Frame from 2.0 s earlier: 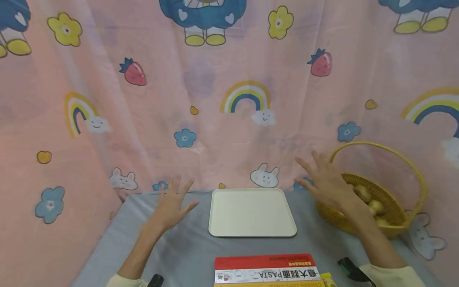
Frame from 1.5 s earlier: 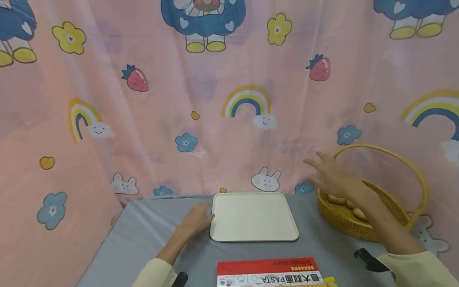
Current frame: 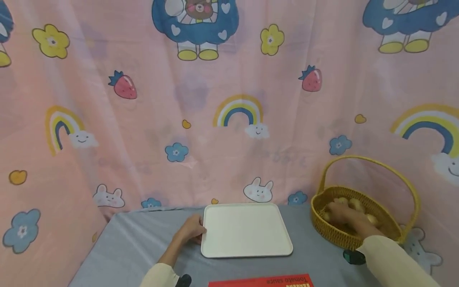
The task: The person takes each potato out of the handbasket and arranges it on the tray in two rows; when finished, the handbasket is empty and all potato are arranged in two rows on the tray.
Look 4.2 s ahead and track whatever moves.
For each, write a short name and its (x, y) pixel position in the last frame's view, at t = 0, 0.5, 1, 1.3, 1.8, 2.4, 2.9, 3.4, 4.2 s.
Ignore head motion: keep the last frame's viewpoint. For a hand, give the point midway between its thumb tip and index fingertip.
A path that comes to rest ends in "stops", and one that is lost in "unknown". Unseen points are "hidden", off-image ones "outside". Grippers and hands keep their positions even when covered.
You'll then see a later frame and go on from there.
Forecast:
yellow oval potato: hidden (327, 209) (311, 198) (299, 190) (260, 193) (224, 203) (216, 203) (211, 207) (209, 209)

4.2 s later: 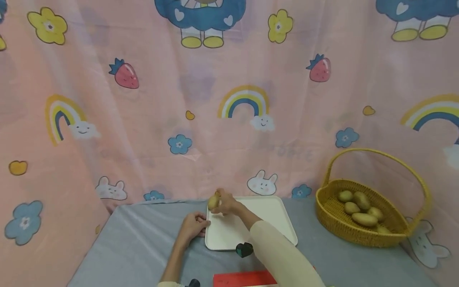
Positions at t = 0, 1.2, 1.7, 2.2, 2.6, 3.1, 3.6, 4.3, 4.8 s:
small brownish potato: (361, 199) (361, 199) (360, 199) (359, 199) (359, 199) (325, 193) (288, 186) (234, 198) (230, 201)
right hand: (221, 200) (318, 194) (356, 194) (359, 200) (361, 204) (339, 187) (287, 186) (237, 201) (235, 201)

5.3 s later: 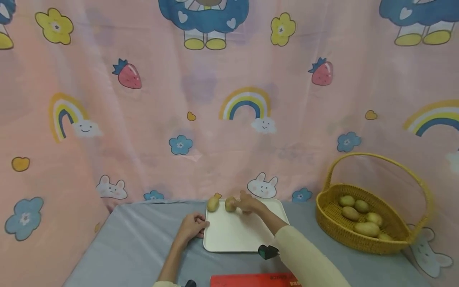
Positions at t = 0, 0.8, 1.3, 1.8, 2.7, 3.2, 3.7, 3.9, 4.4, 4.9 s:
small tan oval potato: (350, 213) (350, 213) (350, 213) (348, 215) (305, 198) (279, 187) (256, 204) (253, 203) stops
right hand: (245, 196) (288, 183) (336, 195) (352, 214) unknown

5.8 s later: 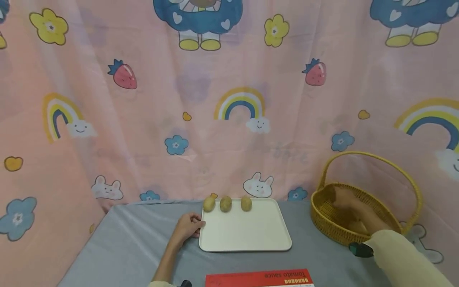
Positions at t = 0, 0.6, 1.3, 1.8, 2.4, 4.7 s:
small greenish-yellow potato: hidden hidden (325, 187) (273, 199) (271, 204) (272, 203)

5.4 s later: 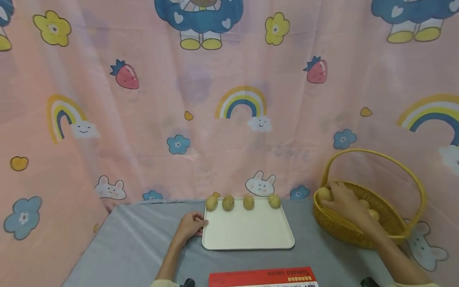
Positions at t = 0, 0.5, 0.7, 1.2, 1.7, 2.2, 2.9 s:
large yellow oblong potato: (325, 195) (266, 195) (245, 203) (211, 228) (209, 237) stops
right hand: (327, 194) (265, 196) (247, 205) (216, 229) (215, 237) (218, 226) (241, 208)

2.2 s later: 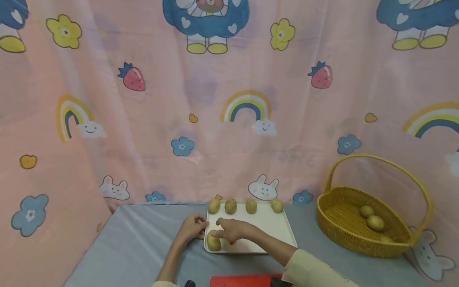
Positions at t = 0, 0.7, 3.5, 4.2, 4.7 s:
small round potato: (366, 211) (366, 211) hidden hidden (235, 237)
right hand: (221, 229) (244, 211) (328, 198) (258, 223) (241, 242)

